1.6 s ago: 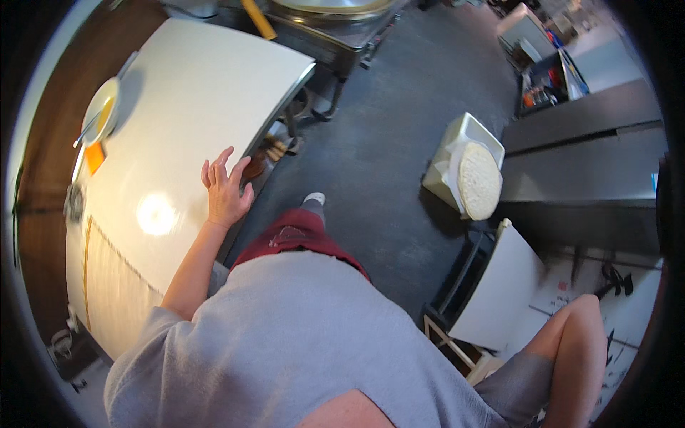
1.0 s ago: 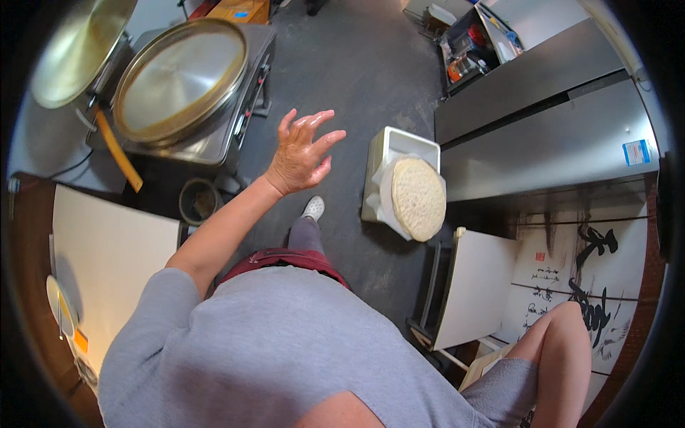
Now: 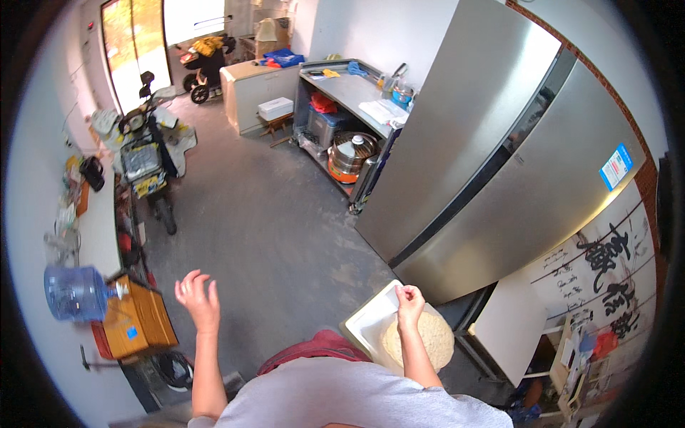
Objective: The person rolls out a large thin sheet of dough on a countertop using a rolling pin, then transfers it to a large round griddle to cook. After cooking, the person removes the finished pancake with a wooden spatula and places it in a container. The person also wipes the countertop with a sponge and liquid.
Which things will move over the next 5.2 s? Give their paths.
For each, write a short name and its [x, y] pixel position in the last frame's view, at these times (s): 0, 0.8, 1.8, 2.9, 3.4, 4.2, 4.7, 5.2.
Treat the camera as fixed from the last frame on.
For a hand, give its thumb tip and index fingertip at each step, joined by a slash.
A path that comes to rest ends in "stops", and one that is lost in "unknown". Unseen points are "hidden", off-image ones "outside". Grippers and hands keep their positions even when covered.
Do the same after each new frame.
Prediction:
clear plastic bag with orange label: hidden [383, 112] [383, 112] [384, 112] [366, 84] [361, 83] [358, 82] [353, 73]
left hand: [211, 285]/[206, 279] [199, 179]/[195, 173] [315, 84]/[317, 80] [383, 106]/[383, 109] [366, 82]/[366, 84] [359, 78]/[358, 80] [354, 79]/[353, 81] [353, 74]/[353, 76]
right hand: [396, 288]/[399, 289] [346, 142]/[350, 146] [372, 129]/[377, 126] [390, 111]/[396, 110] [369, 84]/[370, 85] [364, 82]/[364, 83] [357, 82]/[356, 83] [356, 78]/[355, 79]

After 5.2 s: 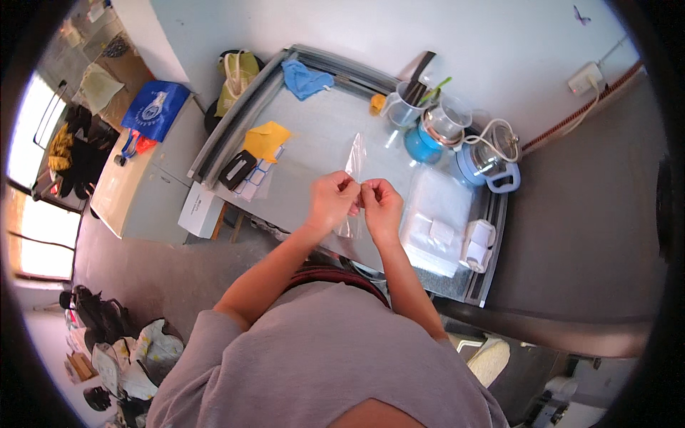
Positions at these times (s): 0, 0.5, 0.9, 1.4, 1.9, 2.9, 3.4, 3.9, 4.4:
plain clear plastic bag: hidden hidden hidden hidden hidden [438, 218] [428, 224] [427, 227] [418, 246]
left hand: [355, 184]/[358, 190] [359, 191]/[355, 196] [343, 174]/[341, 176] [323, 154]/[321, 152] [326, 156]/[326, 138] [422, 262]/[429, 251] [415, 260]/[419, 251] [419, 253]/[417, 252] [423, 250]/[421, 248]
right hand: [365, 186]/[361, 189] [365, 186]/[364, 193] [383, 174]/[385, 177] [386, 186]/[384, 177] [398, 194]/[404, 178] [425, 291]/[433, 287] [430, 285]/[435, 284] [423, 279]/[426, 278] [430, 258]/[428, 258]

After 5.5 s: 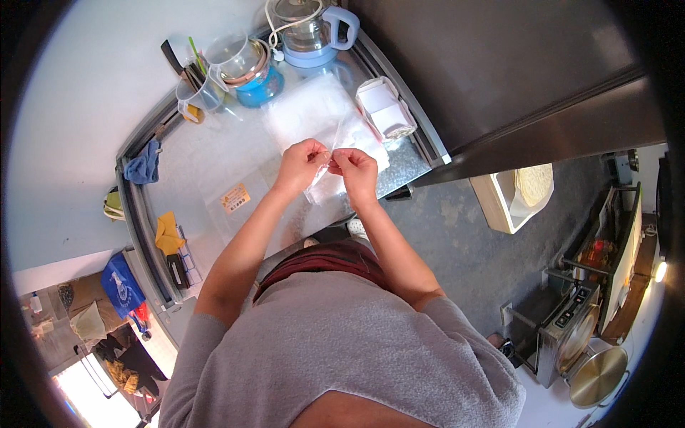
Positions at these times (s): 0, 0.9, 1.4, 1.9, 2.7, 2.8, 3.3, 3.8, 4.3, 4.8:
plain clear plastic bag: [330, 158] [284, 145] [237, 160] [204, 174] [237, 200] [233, 194] stops
clear plastic bag with orange label: hidden hidden hidden hidden [320, 135] [320, 135] [325, 142] [321, 163] [318, 179] [313, 155]
left hand: [327, 157]/[327, 153] [271, 155]/[271, 161] [211, 175]/[210, 173] [143, 167]/[136, 165] [264, 214]/[255, 202] [309, 190]/[305, 177] [340, 167]/[340, 165] [334, 171]/[333, 169] [322, 164]/[320, 164] [290, 154]/[285, 161]
right hand: [336, 151]/[331, 154] [298, 140]/[301, 146] [250, 157]/[241, 149] [214, 111]/[206, 100] [304, 212]/[304, 203] [331, 207]/[333, 200] [380, 199]/[383, 194] [340, 163]/[336, 165] [330, 158]/[323, 160] [330, 151]/[332, 158]

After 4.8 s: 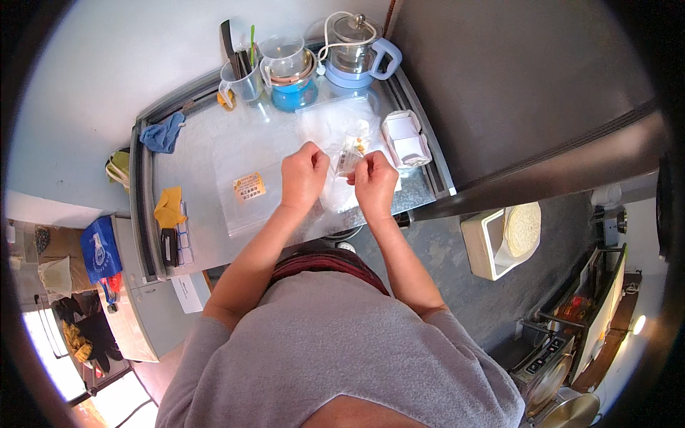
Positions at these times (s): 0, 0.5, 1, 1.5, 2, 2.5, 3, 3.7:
clear plastic bag with orange label: [345, 160] [291, 143] [235, 145] [250, 187] stops
plain clear plastic bag: hidden hidden hidden [345, 148] [345, 148] [348, 156] [354, 172] [359, 167]
left hand: [324, 155]/[317, 160] [272, 152]/[274, 149] [194, 158]/[185, 151] [238, 229]/[230, 222] [363, 198]/[361, 176] [349, 170]/[347, 170] stops
right hand: [358, 161]/[359, 168] [317, 159]/[313, 152] [284, 137]/[283, 130] [289, 211]/[288, 203] [367, 225]/[369, 220] [378, 206]/[380, 204] [362, 168]/[360, 171] [360, 169]/[357, 174]

